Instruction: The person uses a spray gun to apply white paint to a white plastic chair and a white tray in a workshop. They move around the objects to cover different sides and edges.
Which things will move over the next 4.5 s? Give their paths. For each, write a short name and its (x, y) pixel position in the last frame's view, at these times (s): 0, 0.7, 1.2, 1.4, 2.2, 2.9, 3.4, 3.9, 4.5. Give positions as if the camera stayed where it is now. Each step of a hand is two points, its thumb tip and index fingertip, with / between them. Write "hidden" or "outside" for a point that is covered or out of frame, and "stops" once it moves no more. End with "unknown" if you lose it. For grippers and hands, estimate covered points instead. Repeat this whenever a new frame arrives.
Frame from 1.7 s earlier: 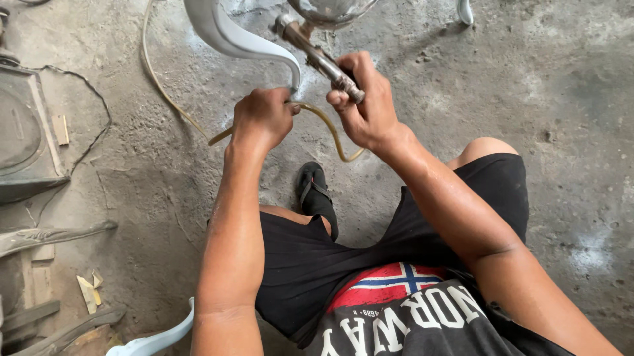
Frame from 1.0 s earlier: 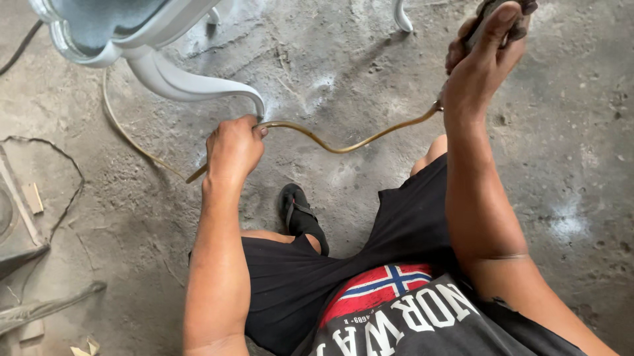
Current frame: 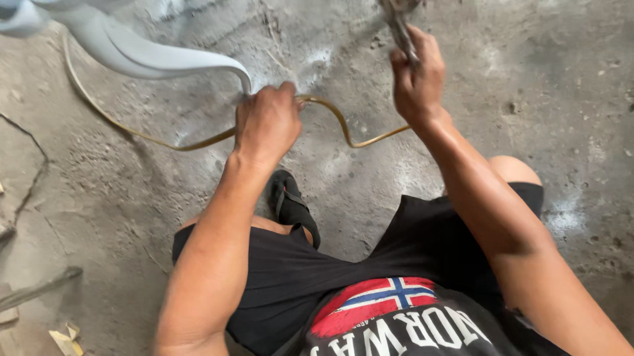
metal spray gun with paint cup: (400, 22) outside (481, 20) outside (461, 27) (454, 34) (459, 23) (403, 25) outside
long yellowish air hose: (297, 100) (314, 85) (310, 97) (312, 96) (326, 115) (327, 114) (335, 111) (361, 116) (347, 100)
left hand: (301, 100)/(290, 102) (306, 96)/(308, 80) (311, 98)/(304, 96) (315, 97)/(309, 98) (328, 116)/(320, 110) (327, 118)/(320, 112) (328, 109)/(328, 108) (351, 122)/(349, 119) (334, 102)/(335, 106)
right hand: (400, 48)/(409, 26) outside (460, 61)/(462, 71) (552, 49)/(538, 51) (469, 38)/(436, 54) (449, 37)/(429, 52) (439, 62)/(439, 65) (394, 63)/(420, 53) (549, 18)/(550, 16)

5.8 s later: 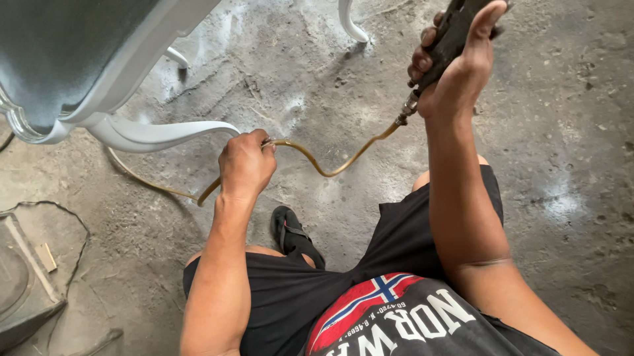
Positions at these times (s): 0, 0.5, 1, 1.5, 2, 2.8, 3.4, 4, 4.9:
metal spray gun with paint cup: (458, 25) (391, 37) (348, 57) outside outside (38, 162) hidden hidden hidden
long yellowish air hose: (269, 143) (284, 147) (310, 149) (290, 144) (277, 159) (69, 271) outside hidden outside
left hand: (272, 143)/(267, 140) (281, 148)/(278, 147) (300, 152)/(302, 150) (289, 147)/(284, 146) (280, 160)/(276, 160) (70, 276)/(65, 270) outside unknown
right hand: (499, 24)/(441, 31) (408, 41)/(378, 57) (343, 85)/(358, 87) (423, 12)/(420, 17) (372, 40)/(373, 33) (71, 221)/(88, 184) unknown

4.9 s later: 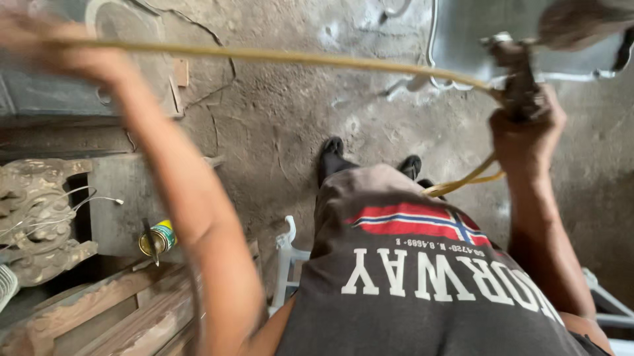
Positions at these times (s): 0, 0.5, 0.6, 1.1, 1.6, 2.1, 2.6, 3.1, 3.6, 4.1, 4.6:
metal spray gun with paint cup: (523, 59) (565, 31) (574, 42) (495, 54) outside (511, 57) outside outside outside (383, 9) (378, 3)
long yellowish air hose: (99, 44) (104, 155) (154, 143) outside outside (271, 11) (274, 52) (280, 3) (295, 5) (324, 17) (308, 9)
right hand: (507, 104)/(515, 84) (530, 73)/(537, 53) (537, 85)/(545, 61) (468, 95)/(483, 80) outside (539, 56)/(514, 46) (383, 13)/(393, 11) outside outside/(389, 1) (371, 20)/(387, 18) (369, 28)/(379, 21)

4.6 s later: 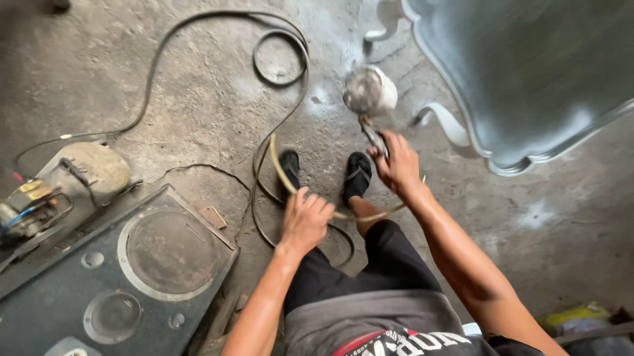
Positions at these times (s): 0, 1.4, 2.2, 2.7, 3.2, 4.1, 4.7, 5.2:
metal spray gun with paint cup: (369, 114) outside outside hidden outside outside outside hidden
long yellowish air hose: (297, 196) outside outside outside outside outside outside hidden
left hand: (327, 215)/(329, 214) outside outside outside outside outside outside unknown
right hand: (375, 151)/(382, 134) outside outside unknown

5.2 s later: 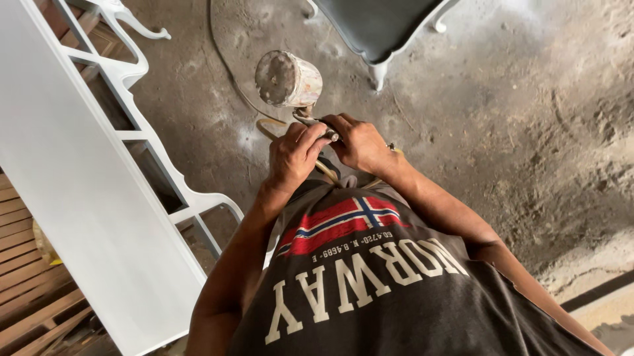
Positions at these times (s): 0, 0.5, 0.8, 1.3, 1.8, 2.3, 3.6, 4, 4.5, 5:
metal spray gun with paint cup: (302, 107) (211, 58) outside outside outside outside outside outside outside outside
long yellowish air hose: (319, 164) (228, 115) (200, 71) outside outside outside outside outside outside outside
left hand: (327, 139)/(322, 122) (235, 91)/(232, 69) (218, 81)/(208, 47) outside outside outside outside outside outside outside
right hand: (330, 142)/(323, 119) (248, 94)/(236, 69) outside outside outside outside outside outside outside outside

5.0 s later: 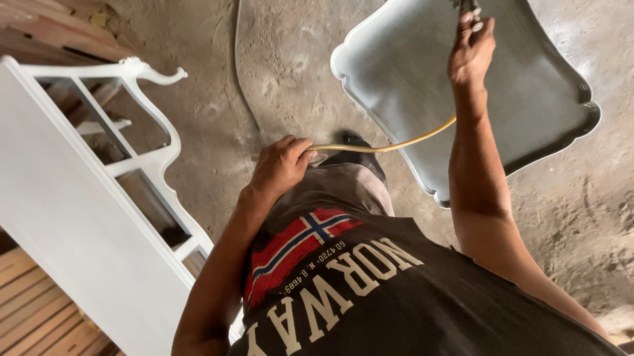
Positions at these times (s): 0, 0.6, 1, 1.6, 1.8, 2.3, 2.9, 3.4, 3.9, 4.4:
metal spray gun with paint cup: (468, 10) outside outside outside outside outside outside (500, 5) hidden hidden
long yellowish air hose: (311, 148) (183, 39) outside outside outside outside outside outside outside outside
left hand: (314, 153)/(310, 145) (181, 45)/(180, 30) outside outside outside outside outside outside outside outside
right hand: (467, 12)/(468, 29) (420, 12)/(408, 27) outside outside outside outside outside outside/(479, 21) unknown

